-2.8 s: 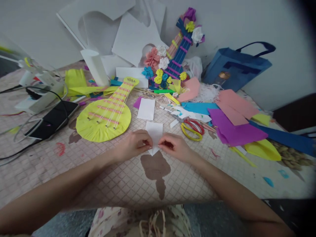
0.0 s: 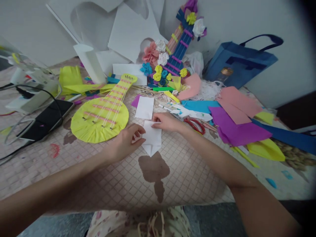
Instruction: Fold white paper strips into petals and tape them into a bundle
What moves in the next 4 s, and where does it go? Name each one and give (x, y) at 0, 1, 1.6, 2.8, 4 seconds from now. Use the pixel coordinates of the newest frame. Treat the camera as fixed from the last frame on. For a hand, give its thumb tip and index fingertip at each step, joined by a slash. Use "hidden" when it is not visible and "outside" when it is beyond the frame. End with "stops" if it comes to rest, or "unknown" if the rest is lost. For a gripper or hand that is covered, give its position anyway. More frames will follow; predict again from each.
left hand: (144, 139)/(144, 134) (150, 127)/(153, 120) (144, 158)/(155, 145) (144, 154)/(146, 156) (143, 152)/(145, 152)
right hand: (153, 126)/(155, 124) (167, 156)/(163, 149) (161, 165)/(155, 152) (162, 159)/(161, 157) (163, 159)/(158, 157)

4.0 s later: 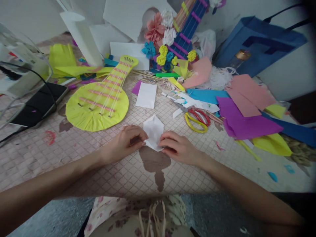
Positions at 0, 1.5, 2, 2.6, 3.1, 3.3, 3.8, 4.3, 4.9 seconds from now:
left hand: (144, 142)/(145, 143) (149, 142)/(151, 143) (149, 142)/(151, 143) (150, 142)/(151, 143) (149, 144)/(151, 144) (149, 145)/(151, 143) (148, 146)/(151, 144) (149, 148)/(151, 144) (148, 142)/(150, 144)
right hand: (165, 149)/(159, 148) (159, 144)/(159, 145) (158, 143)/(159, 144) (159, 143)/(158, 143) (158, 145)/(158, 144) (158, 145)/(158, 144) (157, 151)/(158, 144) (159, 147)/(158, 144) (154, 147)/(157, 143)

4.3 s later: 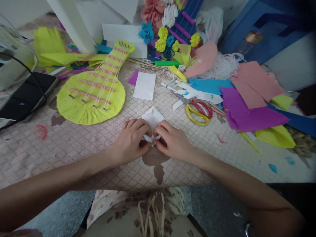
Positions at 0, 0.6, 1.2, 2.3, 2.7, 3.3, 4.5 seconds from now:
left hand: (148, 142)/(150, 138) (146, 136)/(149, 138) (148, 137)/(149, 138) (152, 139)/(150, 136) (152, 137)/(150, 136) (152, 133)/(151, 135) (157, 145)/(159, 145)
right hand: (158, 140)/(157, 138) (153, 140)/(156, 137) (151, 143)/(156, 136) (162, 149)/(159, 148) (159, 153)/(153, 150) (163, 147)/(156, 145) (152, 106)/(152, 106)

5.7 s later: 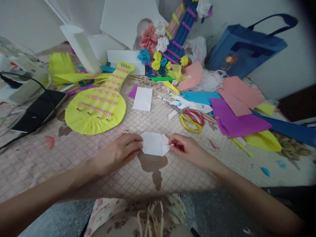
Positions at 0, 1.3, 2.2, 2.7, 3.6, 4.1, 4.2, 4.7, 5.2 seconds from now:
left hand: (136, 150)/(142, 148) (140, 152)/(142, 151) (145, 152)/(144, 148) (142, 148)/(144, 148) (143, 143)/(143, 146) stops
right hand: (172, 147)/(171, 147) (171, 151)/(166, 152) (169, 148)/(166, 150) (168, 147)/(167, 149) (167, 145)/(169, 147) stops

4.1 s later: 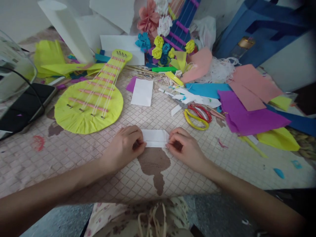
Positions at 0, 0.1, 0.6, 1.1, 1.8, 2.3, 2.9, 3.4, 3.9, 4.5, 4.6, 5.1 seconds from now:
left hand: (142, 143)/(141, 146) (142, 142)/(140, 145) (142, 143)/(140, 146) (143, 142)/(141, 145) (148, 142)/(146, 144) (148, 144)/(145, 143) (145, 143)/(146, 143) (150, 143)/(145, 142) (149, 144)/(147, 144) (147, 143)/(146, 141) (146, 142)/(147, 138) (134, 133)/(132, 126)
right hand: (170, 144)/(173, 146) (170, 144)/(173, 146) (169, 143)/(172, 146) (170, 144)/(172, 145) (164, 143)/(167, 145) (165, 143)/(169, 145) (166, 145)/(166, 144) (162, 144)/(166, 143) (170, 144)/(167, 145) (168, 144)/(168, 145) (169, 143)/(170, 143) (173, 142)/(173, 140)

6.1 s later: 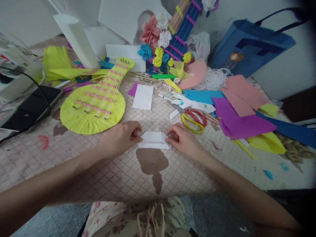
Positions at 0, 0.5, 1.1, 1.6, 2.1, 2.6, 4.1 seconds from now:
left hand: (140, 138)/(140, 134) (141, 138)/(141, 137) (147, 143)/(145, 135) (141, 132)/(150, 127) (143, 135)/(150, 133) (135, 135)/(142, 138) (133, 143)/(138, 143)
right hand: (169, 139)/(169, 136) (169, 138)/(170, 136) (147, 154)/(150, 152) (167, 155)/(163, 157) (176, 143)/(174, 143) (172, 134)/(169, 136) (166, 146)/(162, 148)

